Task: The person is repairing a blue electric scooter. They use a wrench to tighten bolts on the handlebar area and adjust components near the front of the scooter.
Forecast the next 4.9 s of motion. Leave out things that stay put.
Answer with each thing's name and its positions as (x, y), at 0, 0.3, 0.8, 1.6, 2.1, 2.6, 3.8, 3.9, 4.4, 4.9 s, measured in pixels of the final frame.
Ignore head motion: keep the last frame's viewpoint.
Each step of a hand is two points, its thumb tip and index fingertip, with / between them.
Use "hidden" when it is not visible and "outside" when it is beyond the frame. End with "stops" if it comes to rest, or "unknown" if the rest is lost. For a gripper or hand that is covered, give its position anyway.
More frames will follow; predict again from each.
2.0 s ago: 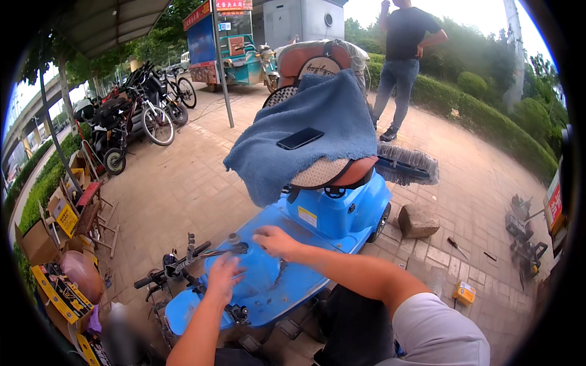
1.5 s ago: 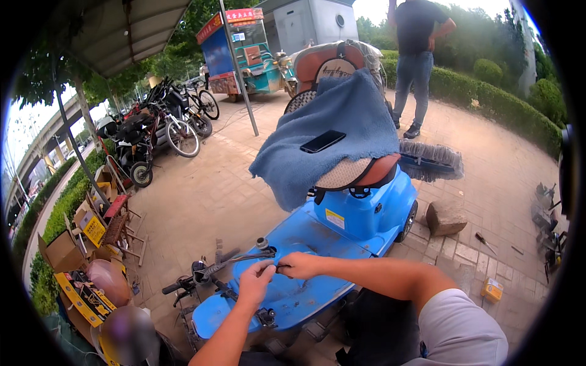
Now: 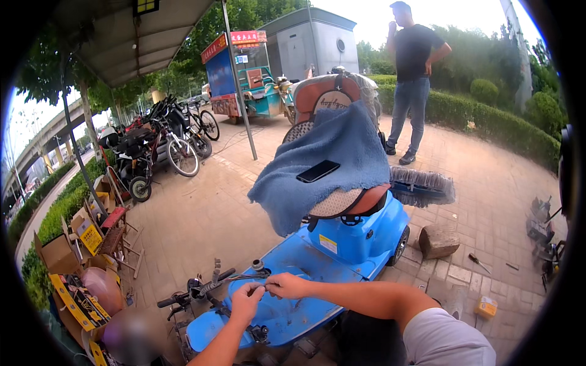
small dark metal part: (261, 286) (255, 292) (266, 292) (265, 293) (270, 289) (263, 294) (266, 297) (268, 298) (273, 296) (274, 299)
left hand: (262, 288)/(262, 287) (263, 293)/(261, 290) (268, 294)/(266, 292) (264, 294)/(263, 292) (268, 294)/(267, 292) (263, 292)/(263, 300) (265, 293)/(263, 299) (268, 295)/(265, 300) (274, 294)/(271, 295) (273, 295)/(270, 297)
right hand: (267, 288)/(267, 290) (272, 294)/(271, 294) (276, 294)/(275, 293) (281, 296)/(274, 295) (276, 293)/(274, 289) (270, 297)/(276, 290) (271, 300)/(279, 293) (272, 302)/(281, 295) (275, 299)/(286, 296) (272, 301)/(285, 301)

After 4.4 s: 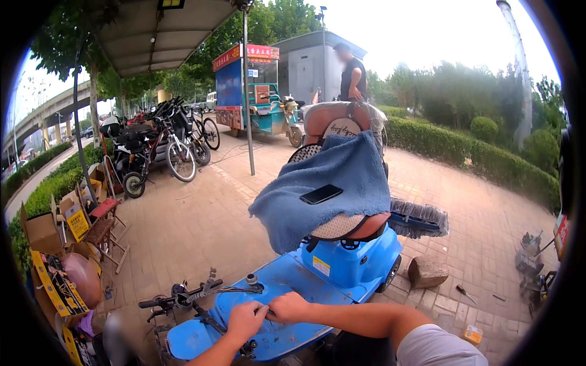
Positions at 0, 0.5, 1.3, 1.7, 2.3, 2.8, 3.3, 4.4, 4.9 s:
right hand: (267, 315)/(278, 313) (263, 316)/(276, 318) (266, 319)/(280, 320) (266, 318)/(278, 320) (262, 316)/(278, 318) (263, 315)/(278, 317) (261, 315)/(276, 318) (259, 315)/(269, 318) (259, 314)/(266, 317)

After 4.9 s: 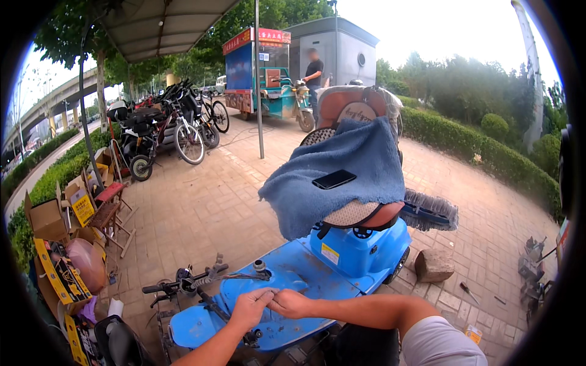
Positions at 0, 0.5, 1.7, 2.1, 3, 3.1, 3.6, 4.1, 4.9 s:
small dark metal part: (272, 299) (272, 300) (272, 299) (272, 300) (273, 299) (272, 299) (272, 298) (264, 313) (267, 298)
left hand: (270, 295)/(274, 293) (269, 295)/(273, 292) (271, 295)/(275, 292) (271, 296)/(275, 292) (272, 295)/(273, 291) (272, 295)/(273, 291) (273, 295)/(272, 291) (256, 285)/(267, 283) (253, 286)/(263, 284)
right hand: (265, 302)/(272, 305) (265, 305)/(276, 306) (266, 303)/(272, 304) (266, 305)/(275, 305) (267, 304)/(277, 305) (267, 304)/(276, 305) (267, 303)/(276, 305) (265, 319)/(269, 316) (270, 306)/(273, 305)

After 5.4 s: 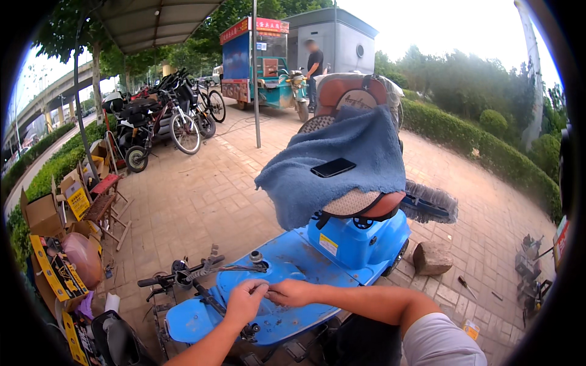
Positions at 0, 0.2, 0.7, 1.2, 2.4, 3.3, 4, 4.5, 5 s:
small dark metal part: (268, 290) (268, 286) (264, 287) (267, 283) (263, 283) (264, 288) (236, 285) (244, 282) (248, 276)
left hand: (266, 288)/(266, 284) (260, 284)/(259, 282) (261, 285)/(262, 282) (263, 284)/(266, 281) (256, 276)/(263, 275) (259, 277)/(265, 275) (217, 267)/(235, 280) (241, 269)/(248, 275) (248, 275)/(253, 276)
right hand: (268, 298)/(272, 299) (268, 293)/(269, 287) (266, 295)/(272, 288) (267, 290)/(268, 284) (262, 289)/(260, 297) (266, 291)/(262, 299) (457, 126)/(445, 120) (538, 123)/(534, 110) unknown

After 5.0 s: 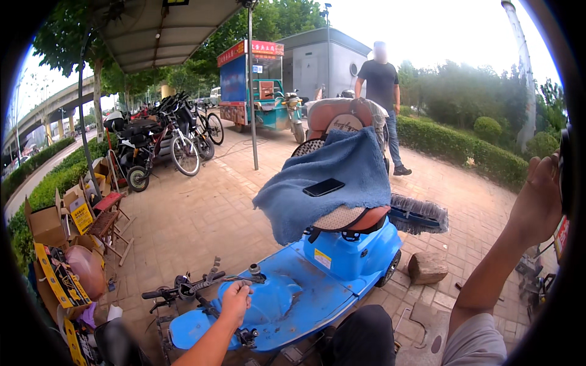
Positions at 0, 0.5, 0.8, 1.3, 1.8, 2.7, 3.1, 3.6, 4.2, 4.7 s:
small dark metal part: (245, 286) (241, 292) (238, 291) (245, 291) (247, 291) (263, 297) (266, 293) (265, 290) (258, 294) (258, 292)
left hand: (245, 285)/(250, 286) (234, 278)/(243, 294) (230, 278)/(236, 295) (238, 277)/(245, 294) (238, 279)/(246, 294) (258, 288)/(266, 297) (264, 290)/(272, 299) (260, 289)/(267, 301) (255, 288)/(258, 302) (259, 290)/(262, 301)

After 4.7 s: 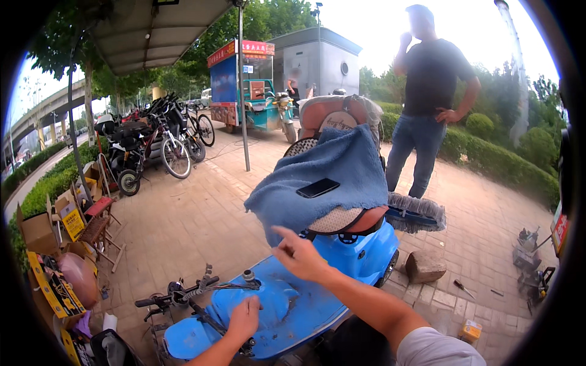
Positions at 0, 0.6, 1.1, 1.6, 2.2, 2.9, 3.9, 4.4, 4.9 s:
small dark metal part: (253, 299) (253, 297) (254, 302) (251, 301) (258, 302) (255, 302) (269, 296) (259, 298) (255, 301)
left hand: (255, 297)/(258, 308) (251, 293)/(257, 308) (247, 294)/(259, 308) (259, 299)/(260, 302) (262, 303)/(260, 305) (261, 303)/(260, 303) (268, 298)/(267, 294) (259, 300)/(261, 298) (254, 303)/(255, 299)
right hand: (279, 252)/(277, 229) (256, 289)/(251, 284) (255, 295)/(250, 296) (258, 292)/(260, 291) (258, 294)/(263, 292) (257, 297)/(263, 297) (272, 281)/(279, 289) (264, 276)/(268, 285) (252, 288)/(260, 299)

